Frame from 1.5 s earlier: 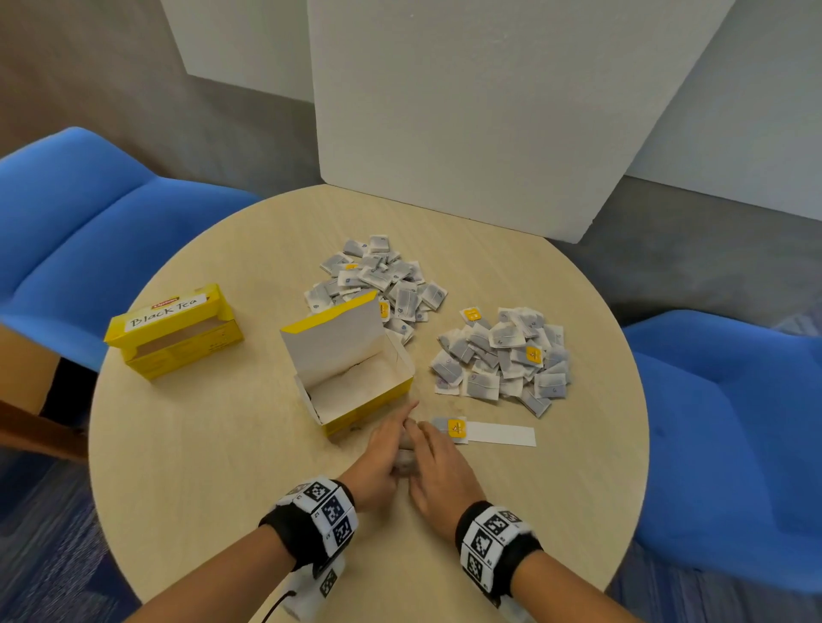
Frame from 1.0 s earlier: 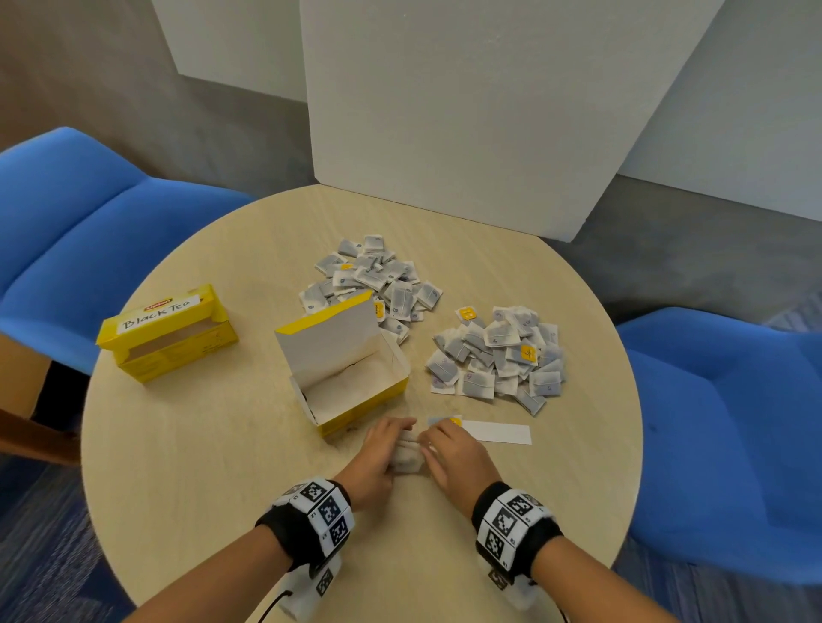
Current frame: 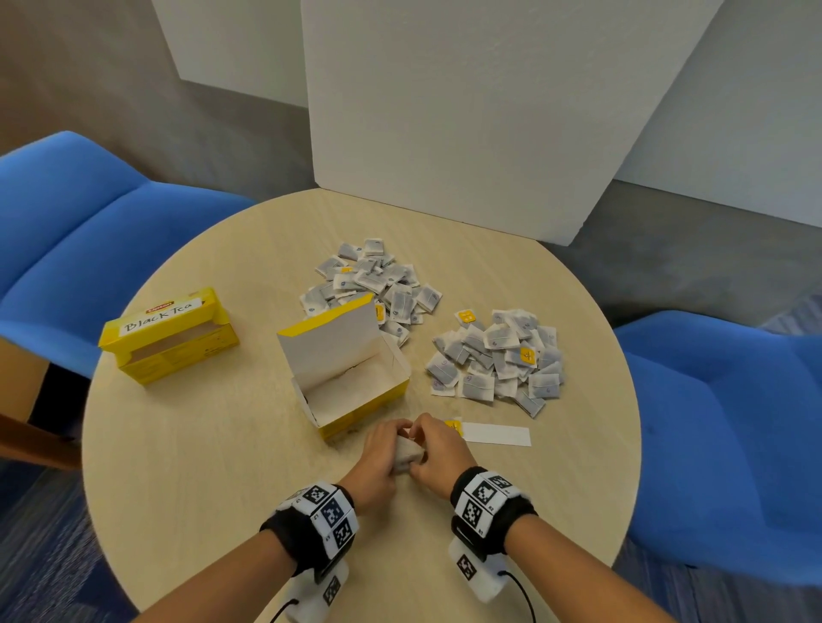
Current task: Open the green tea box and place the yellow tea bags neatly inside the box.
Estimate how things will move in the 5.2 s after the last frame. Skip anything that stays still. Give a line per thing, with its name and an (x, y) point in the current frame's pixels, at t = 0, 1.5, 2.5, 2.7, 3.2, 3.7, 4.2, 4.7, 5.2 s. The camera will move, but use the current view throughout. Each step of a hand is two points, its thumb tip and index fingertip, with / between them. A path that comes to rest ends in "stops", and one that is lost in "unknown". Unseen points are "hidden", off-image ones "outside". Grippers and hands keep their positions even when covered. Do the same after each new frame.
open yellow tea box: (348, 374) (335, 365) (333, 369) (330, 370) (328, 375) (331, 359) stops
first stack of tea bags: (407, 453) (318, 382) (314, 391) stops
left hand: (404, 468)/(410, 421) (333, 417)/(296, 352) (327, 419)/(290, 351) (325, 420)/(292, 352) (312, 412)/(285, 352) (419, 344)/(412, 330) (464, 343)/(469, 329) (447, 352)/(448, 330) (431, 355)/(438, 346)
right hand: (406, 461)/(411, 436) (310, 401)/(324, 387) (332, 398)/(337, 387) (340, 391)/(322, 391) (357, 373)/(340, 377) (520, 335)/(518, 328) (502, 336)/(509, 338) (464, 347)/(458, 341) (467, 390)/(473, 381)

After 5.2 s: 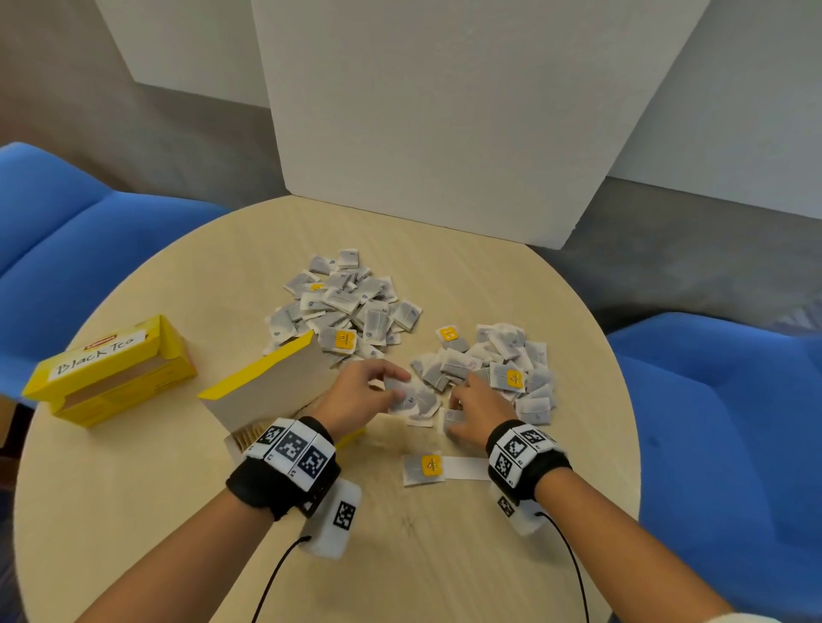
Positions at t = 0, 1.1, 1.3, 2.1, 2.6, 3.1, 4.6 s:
second stack of tea bags: (399, 390) (384, 435) (387, 449) (389, 447) (397, 447) (388, 451) (372, 472)
tea bag with yellow tag: (453, 421) (431, 442) (413, 463) hidden hidden hidden hidden
left hand: (402, 388)/(409, 378) (403, 402)/(413, 419) (406, 434)/(427, 436) (400, 412)/(407, 449) (402, 430)/(416, 442) (393, 432)/(403, 441) (380, 467)/(392, 453)
right hand: (447, 420)/(454, 409) (444, 439)/(435, 434) (421, 457)/(411, 460) (388, 464)/(390, 452) (428, 388)/(426, 383) (425, 401)/(431, 391) (430, 477)/(428, 461)

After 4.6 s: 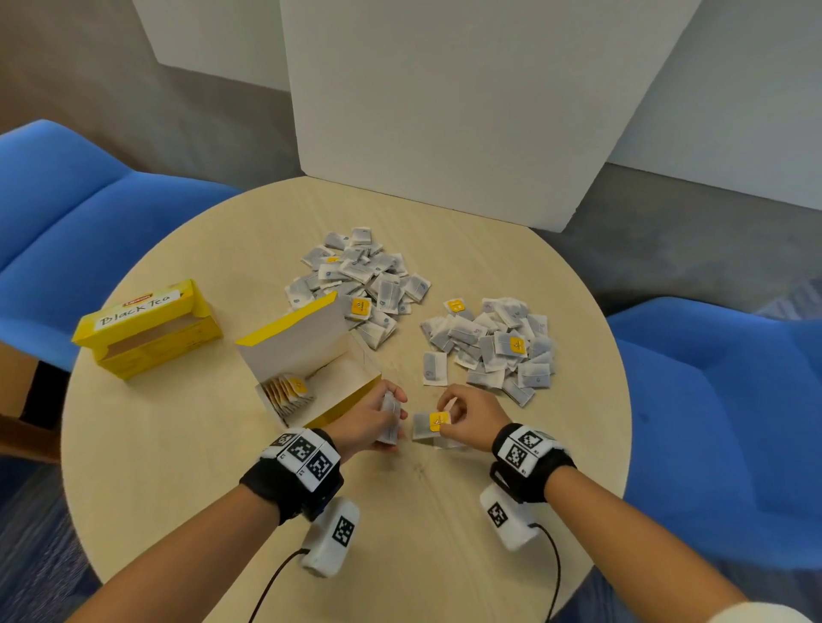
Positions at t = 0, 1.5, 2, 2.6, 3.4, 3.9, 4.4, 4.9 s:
second stack of tea bags: (389, 419) (370, 414) (418, 428) (420, 403) (428, 401) (417, 417) (353, 385) (321, 354)
tea bag with yellow tag: (511, 344) (511, 344) (511, 344) (511, 345) (498, 337) (418, 387) hidden hidden
left hand: (396, 416)/(407, 403) (395, 418)/(386, 401) (426, 370)/(450, 412) (448, 389)/(450, 378) (441, 403)/(451, 381) (443, 379)/(455, 387) (372, 424)/(342, 324) (292, 395)/(281, 350)
right hand: (440, 428)/(439, 414) (420, 359)/(436, 355) (428, 414)/(415, 396) (525, 350)/(516, 332) (513, 333)/(502, 322) (415, 390)/(415, 381) (350, 403)/(349, 378) (311, 362)/(330, 335)

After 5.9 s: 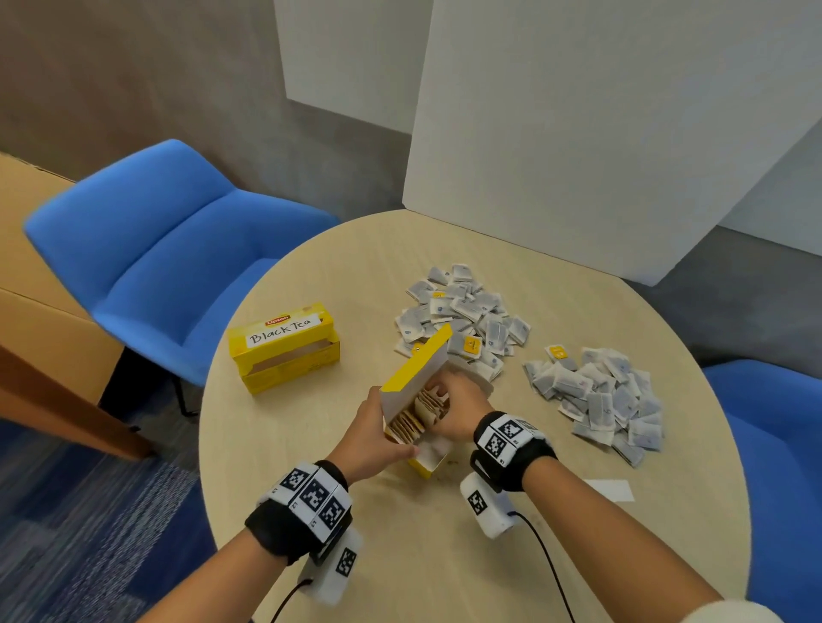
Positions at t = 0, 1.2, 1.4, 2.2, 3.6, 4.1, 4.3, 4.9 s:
open yellow tea box: (425, 402) (420, 402) (424, 404) (447, 394) stops
third stack of tea bags: hidden hidden hidden hidden (539, 408) (558, 426) (539, 431) (546, 432)
left hand: (421, 450)/(399, 396) (405, 444)/(396, 386) (413, 439)/(396, 390) (580, 380)/(586, 361) (535, 409)/(538, 379) (572, 420)/(572, 412) (541, 421)/(549, 409) (550, 427)/(557, 409)
right hand: (422, 425)/(426, 386) (432, 409)/(429, 391) (448, 413)/(443, 386) (593, 420)/(601, 396) (592, 382)/(604, 378) (559, 427)/(575, 414) (588, 417)/(598, 409) (604, 442)/(604, 431)

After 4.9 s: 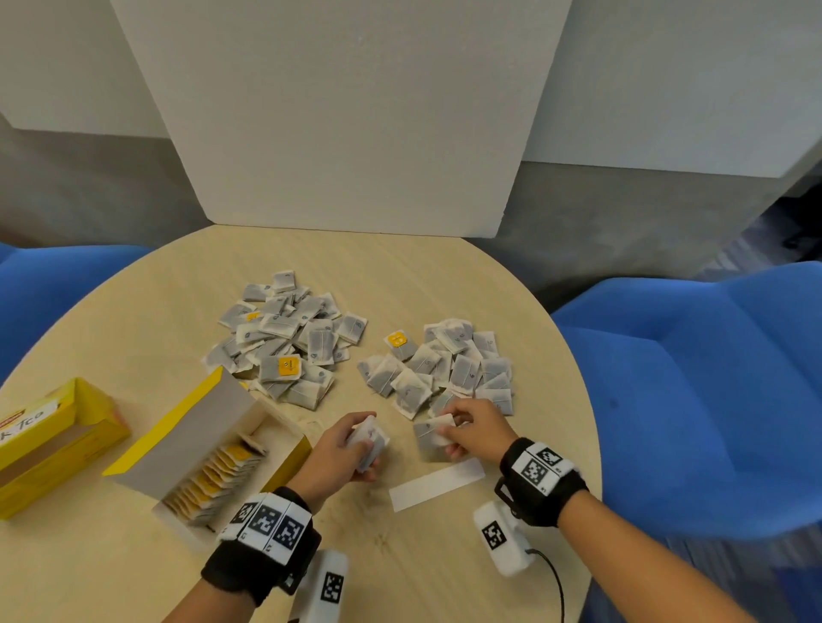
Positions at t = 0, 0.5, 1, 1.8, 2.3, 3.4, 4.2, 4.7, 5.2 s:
third stack of tea bags: (369, 443) (372, 445) (347, 433) (344, 432) (346, 447) (343, 432) (355, 442) (361, 439) (309, 445)
white tea bag: (434, 434) (387, 428) hidden hidden hidden hidden hidden hidden hidden
left hand: (369, 437)/(379, 413) (377, 433)/(390, 419) (345, 426)/(350, 401) (347, 424)/(350, 397) (347, 428)/(349, 406) (342, 412)/(353, 410) (351, 444)/(351, 416) (347, 412)/(380, 424) (309, 442)/(286, 389)
right hand: (440, 428)/(435, 418) (374, 439)/(393, 418) (410, 383)/(418, 378) (411, 387)/(413, 373) (411, 401)/(410, 383) (410, 381)/(412, 360) (416, 408)/(429, 406) (360, 441)/(375, 433) (306, 451)/(306, 425)

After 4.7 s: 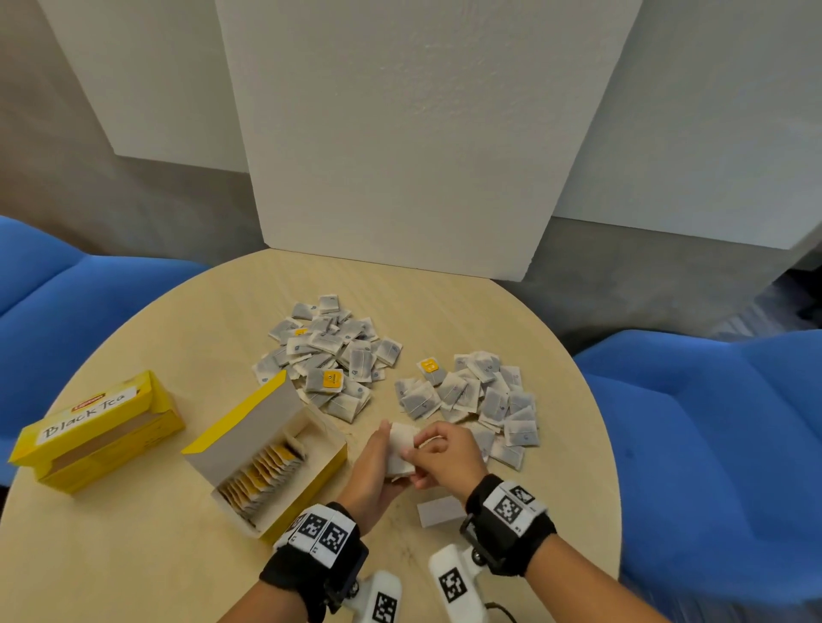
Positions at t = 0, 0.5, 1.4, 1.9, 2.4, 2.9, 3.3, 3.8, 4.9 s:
open yellow tea box: (266, 459) (266, 459) (266, 459) (256, 448) stops
third stack of tea bags: (401, 450) (358, 447) (330, 423) (300, 426) (289, 429) (289, 426) (289, 421) (299, 418) (289, 429)
left hand: (390, 423)/(418, 439) (360, 444)/(340, 396) (282, 444)/(291, 431) (295, 468)/(297, 452) (288, 480)/(290, 467) (274, 479)/(285, 468) (279, 499)/(279, 486) (276, 502)/(277, 485) (277, 512)/(284, 511)
right hand: (401, 450)/(414, 445) (357, 452)/(355, 430) (319, 441)/(330, 417) (305, 442)/(304, 415) (301, 432)/(299, 419) (294, 441)/(286, 413) (292, 439)/(295, 434) (297, 449)/(309, 445) (292, 442)/(288, 431)

